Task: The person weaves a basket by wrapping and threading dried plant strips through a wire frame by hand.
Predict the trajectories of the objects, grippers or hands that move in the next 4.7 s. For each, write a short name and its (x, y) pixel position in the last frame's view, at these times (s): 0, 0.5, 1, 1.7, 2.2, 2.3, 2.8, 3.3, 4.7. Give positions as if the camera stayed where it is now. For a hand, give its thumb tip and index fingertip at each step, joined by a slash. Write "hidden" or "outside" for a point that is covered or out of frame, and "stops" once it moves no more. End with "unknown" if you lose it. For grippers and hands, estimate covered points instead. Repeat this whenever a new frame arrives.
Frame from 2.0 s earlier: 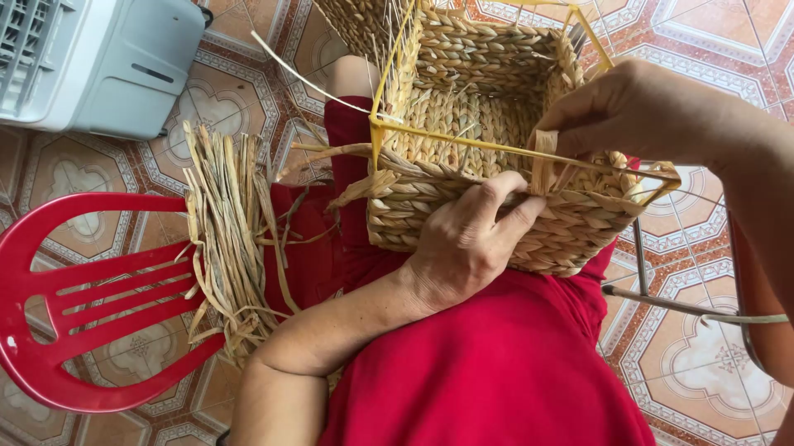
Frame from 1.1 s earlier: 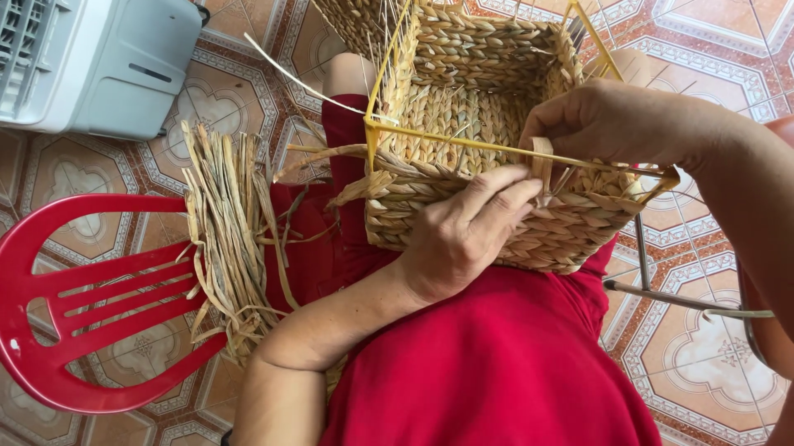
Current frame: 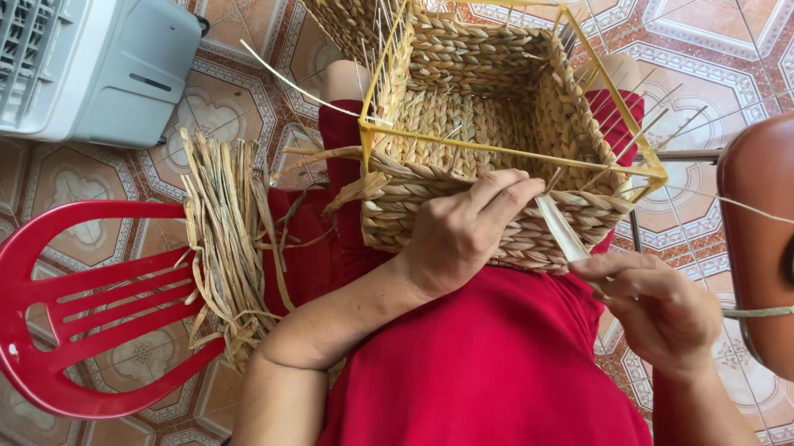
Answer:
woven basket on yellow wire frame: (490, 146) (477, 146) (484, 144) (467, 147) (439, 137) (443, 139) (521, 119) hidden (465, 155)
short pale plant strip: (562, 229) (542, 188) (555, 180) hidden hidden hidden hidden hidden (609, 221)
left hand: (509, 194)/(533, 174) (490, 215)/(521, 201) (539, 202)/(548, 174) (537, 204)/(554, 176) (548, 217)/(550, 160) (545, 207)/(561, 158) (413, 222)/(399, 218) (281, 209)/(267, 213) (322, 317)/(346, 282)
right hand: (604, 290)/(621, 282) (558, 184)/(568, 176) (583, 208)/(584, 192) (558, 208)/(578, 187) (551, 207)/(568, 201) (566, 216)/(582, 208) (668, 188)/(680, 190) unknown

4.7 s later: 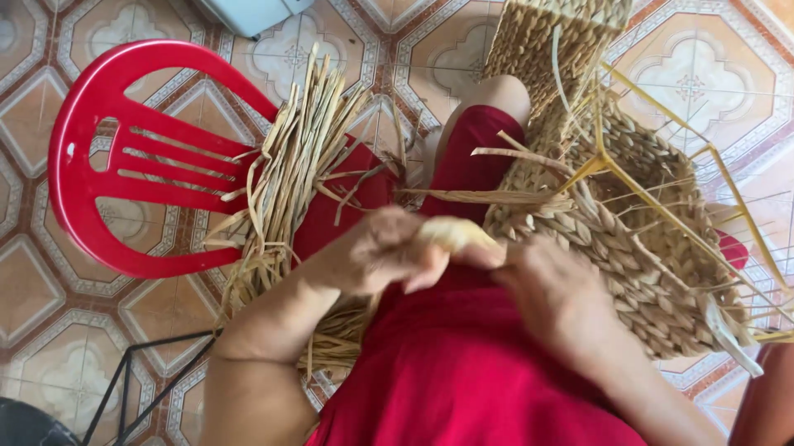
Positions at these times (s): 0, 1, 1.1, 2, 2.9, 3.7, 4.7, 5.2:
woven basket on yellow wire frame: (627, 223) (627, 223) (627, 223) (639, 221) (637, 222) (627, 220) (609, 215) (582, 206)
long dried plant strip: (453, 233) (501, 244) (505, 254) (548, 194) (485, 198) (562, 195) (603, 303) (587, 281)
dried plant weaving strip: (484, 196) (484, 196) (484, 196) (531, 207) (522, 217) hidden (588, 260) (596, 250)
left hand: (459, 284)/(485, 267) (462, 261)/(479, 249) (432, 241)/(451, 233) (567, 190)/(580, 166) (584, 194)/(584, 171) (556, 191)/(556, 180) (495, 88)/(497, 89) (572, 155)/(569, 125)
right hand: (510, 268)/(519, 256) (578, 283)/(571, 266) (596, 280)/(590, 259) (597, 204)/(616, 194) (599, 218)/(615, 201) (590, 218)/(600, 203) outside (771, 280)/(782, 262)

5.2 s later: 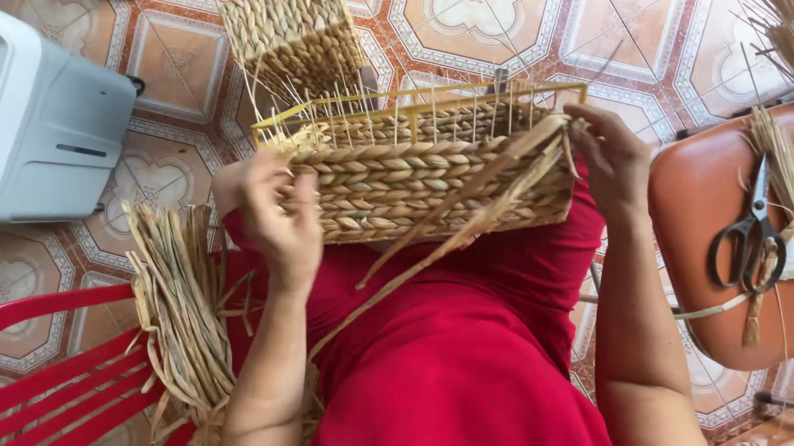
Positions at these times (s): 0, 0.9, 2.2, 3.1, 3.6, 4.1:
long dried plant strip: (459, 238) (491, 241) (487, 242) (485, 251) (556, 175) (563, 167)
dried plant weaving strip: (459, 198) (502, 54) (478, 82) (477, 156) (404, 172) (406, 170)
left hand: (325, 177)/(298, 159) (516, 110)/(549, 105) (516, 138)/(515, 125) (476, 148)/(462, 147) (553, 149)/(551, 124) (574, 150)/(566, 140)
right hand: (582, 134)/(576, 115) (581, 136)/(587, 125) (569, 120)/(574, 117) stops

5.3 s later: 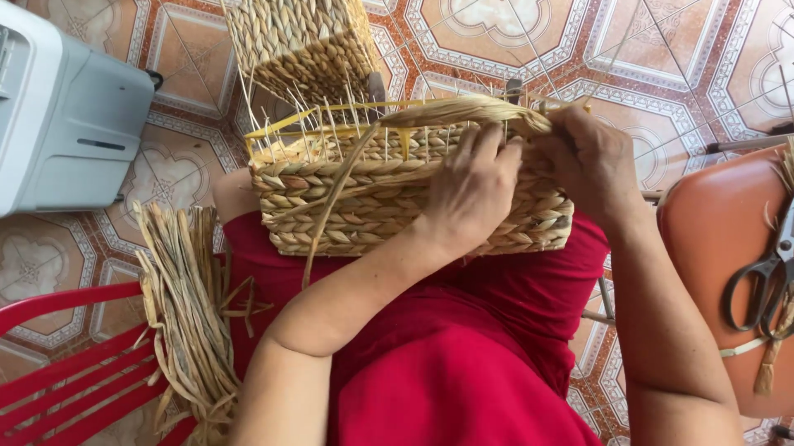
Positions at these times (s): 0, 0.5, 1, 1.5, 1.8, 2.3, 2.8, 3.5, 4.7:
long dried plant strip: (409, 118) (432, 187) (494, 206) (387, 232) (411, 212) (422, 221) (464, 205) (469, 163) (430, 255)
dried plant weaving strip: (372, 188) (433, 172) (499, 155) (489, 164) (491, 87) (532, 128) (400, 129) (338, 175) (376, 163)
left hand: (529, 171)/(521, 155) (555, 182)/(564, 165) (492, 171)/(468, 160) (464, 174)/(462, 181) (443, 93)/(482, 123) (514, 149)/(518, 150) (467, 171)/(457, 112) (459, 170)/(462, 151) (483, 171)/(477, 142)
right hand: (539, 144)/(549, 130) (545, 138)/(538, 125) (532, 135)/(541, 131) (523, 172)/(516, 137) (520, 142)/(524, 132) (538, 141)/(544, 126) (516, 144)/(512, 138) (530, 140)/(523, 128) (503, 144)/(498, 134)

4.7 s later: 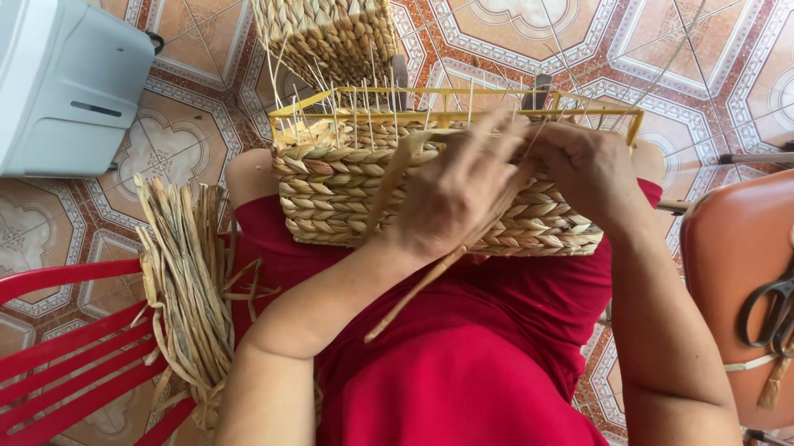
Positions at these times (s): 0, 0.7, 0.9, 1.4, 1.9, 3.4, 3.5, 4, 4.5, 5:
long dried plant strip: (453, 254) (501, 183) (410, 199) (491, 171) (432, 219) (499, 282) (466, 249) (420, 169) (448, 156) (471, 77)
dried plant weaving strip: (403, 155) (502, 160) (476, 143) (538, 68) (448, 157) hidden hidden (435, 197) (278, 207) (276, 194)
left hand: (520, 172)/(519, 142) (487, 206)/(471, 190) (441, 148)/(451, 166) (514, 139)/(516, 131) (456, 167)/(451, 152) (507, 181)/(499, 169) (499, 193)/(497, 178) (424, 173)/(406, 158) (435, 166)/(436, 152) (473, 141)/(477, 124)
right hand: (535, 144)/(532, 134) (565, 135)/(561, 128) (518, 168)/(515, 136) (535, 142)/(536, 126) (520, 137)/(526, 132) (518, 133)/(515, 126) (503, 136)/(501, 126) (496, 132)/(507, 122) (498, 147)/(492, 128) (495, 139)/(500, 126)

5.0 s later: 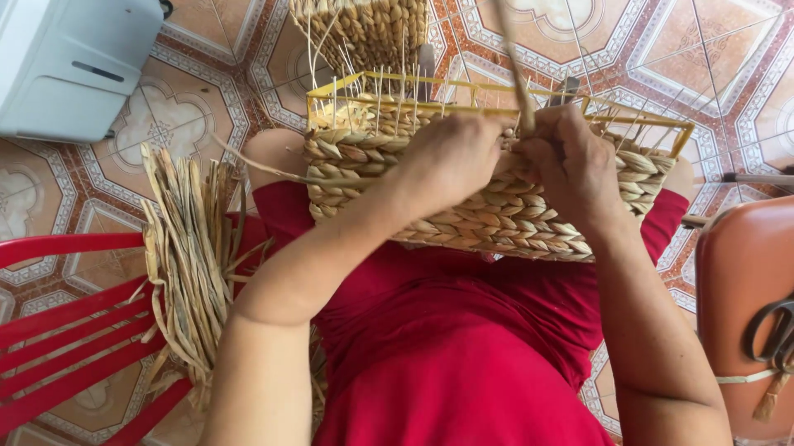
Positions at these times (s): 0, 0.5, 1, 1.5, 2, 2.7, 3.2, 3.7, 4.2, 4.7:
long dried plant strip: (515, 74) (415, 127) (476, 152) (399, 114) (398, 114) (488, 50) (533, 45) (589, 52) (627, 109) (634, 123)
dried plant weaving strip: (298, 177) (459, 180) (304, 185) (324, 178) (317, 191) (487, 176) (480, 209) (446, 228) stops
left hand: (508, 140)/(513, 123) (473, 142)/(464, 136) (454, 160)/(471, 127) (472, 145)/(462, 156) (469, 140)/(458, 153) (479, 193)/(471, 183) (481, 121)/(475, 138) (474, 116)/(473, 116) (444, 149)/(435, 157) (434, 124)/(420, 140)
right hand: (530, 140)/(538, 128) (508, 143)/(502, 133) (549, 127)/(540, 124) (500, 144)/(501, 136) (496, 146)/(496, 141) (511, 129)/(520, 119) (493, 155)/(492, 139) (526, 107)/(543, 93) (504, 125)/(514, 120) (707, 132)/(699, 132)

